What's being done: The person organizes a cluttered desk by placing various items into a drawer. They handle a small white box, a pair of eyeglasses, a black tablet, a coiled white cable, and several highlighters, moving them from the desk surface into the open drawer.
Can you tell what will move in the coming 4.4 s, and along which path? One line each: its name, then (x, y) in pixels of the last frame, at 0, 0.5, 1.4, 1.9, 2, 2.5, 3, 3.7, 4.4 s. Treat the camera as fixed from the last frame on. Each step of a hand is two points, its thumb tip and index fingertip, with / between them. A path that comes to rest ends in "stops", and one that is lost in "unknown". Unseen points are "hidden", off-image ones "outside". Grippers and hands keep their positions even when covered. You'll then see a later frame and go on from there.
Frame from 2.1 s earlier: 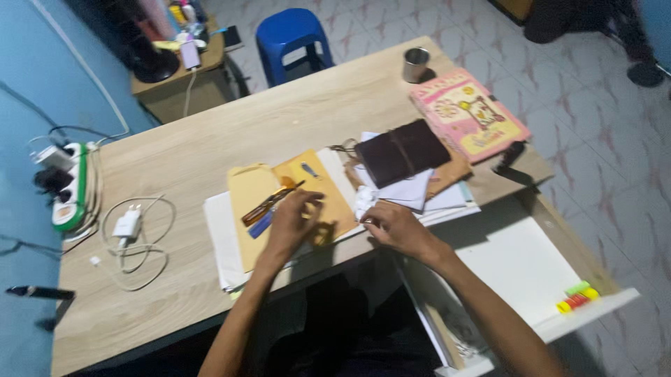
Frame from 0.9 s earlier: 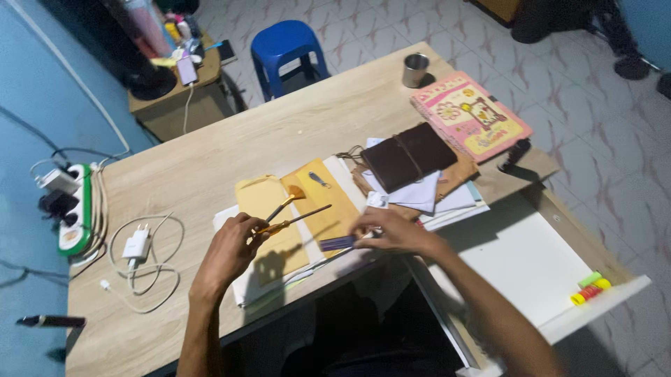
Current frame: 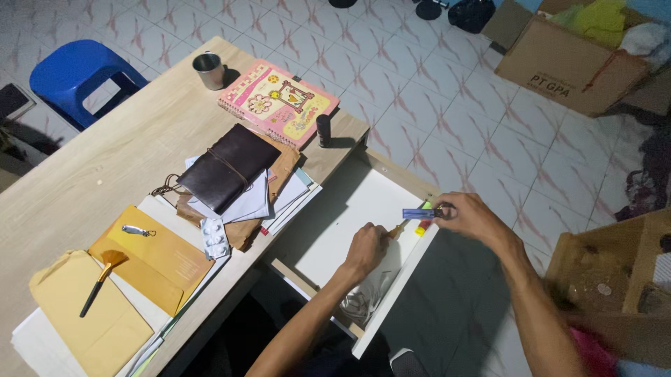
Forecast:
amber-handled screwdriver: (397, 229) (398, 231) (399, 235) (387, 239) stops
blue lighter: (419, 214) (410, 229) (397, 247) stops
orange fan brush with black handle: (101, 281) (101, 281) (101, 281) (101, 281) (101, 281) (88, 274) (96, 259) (300, 227) (319, 232)
metal nail clipper: (137, 230) (137, 230) (137, 230) (137, 230) (137, 230) (133, 222) (163, 211) (399, 212) (402, 223)
left hand: (384, 239)/(386, 237) (394, 246)/(392, 241) (393, 248)/(390, 250) (320, 254)/(319, 238) (271, 254)/(272, 238) (96, 285)/(80, 276) (101, 270)/(98, 265) (296, 240)/(296, 232) (313, 244)/(313, 238)
right hand: (435, 225)/(434, 211) (426, 229)/(419, 217) (418, 213)/(409, 212) (308, 227)/(306, 224) (266, 236)/(266, 230) (133, 227)/(136, 210) (176, 223)/(177, 214) (399, 214)/(402, 210) (405, 227)/(407, 221)

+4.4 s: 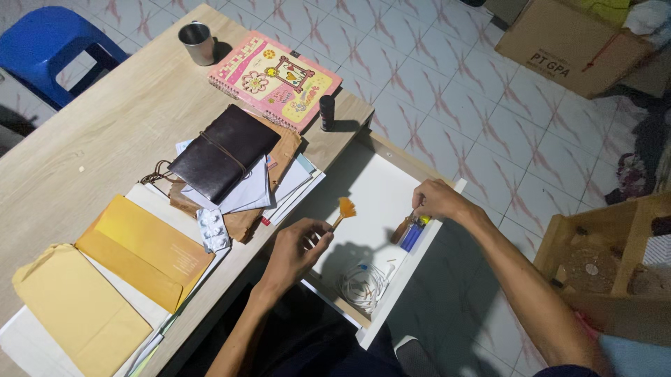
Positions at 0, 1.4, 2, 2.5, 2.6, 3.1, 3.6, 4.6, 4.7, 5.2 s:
orange fan brush with black handle: (335, 224) (423, 205) (431, 199) stops
silver pill blister pack: (213, 229) (213, 229) (213, 225) (254, 230) (305, 231) (382, 250) (386, 255) stops
left hand: (331, 237)/(329, 230) (379, 206)/(380, 197) (216, 241)/(209, 229) (219, 252)/(216, 240) (244, 252)/(242, 238) (351, 263)/(353, 255) (346, 262)/(351, 252) (352, 265)/(355, 253) (350, 261)/(353, 240) (208, 280)/(200, 260)
right hand: (417, 216)/(419, 210) (432, 190)/(427, 181) (236, 227)/(231, 203) (273, 212)/(276, 204) (319, 215)/(319, 209) (384, 235)/(375, 235) (394, 230)/(381, 221) (393, 227)/(389, 218) (374, 228)/(371, 218) (225, 256)/(224, 245)

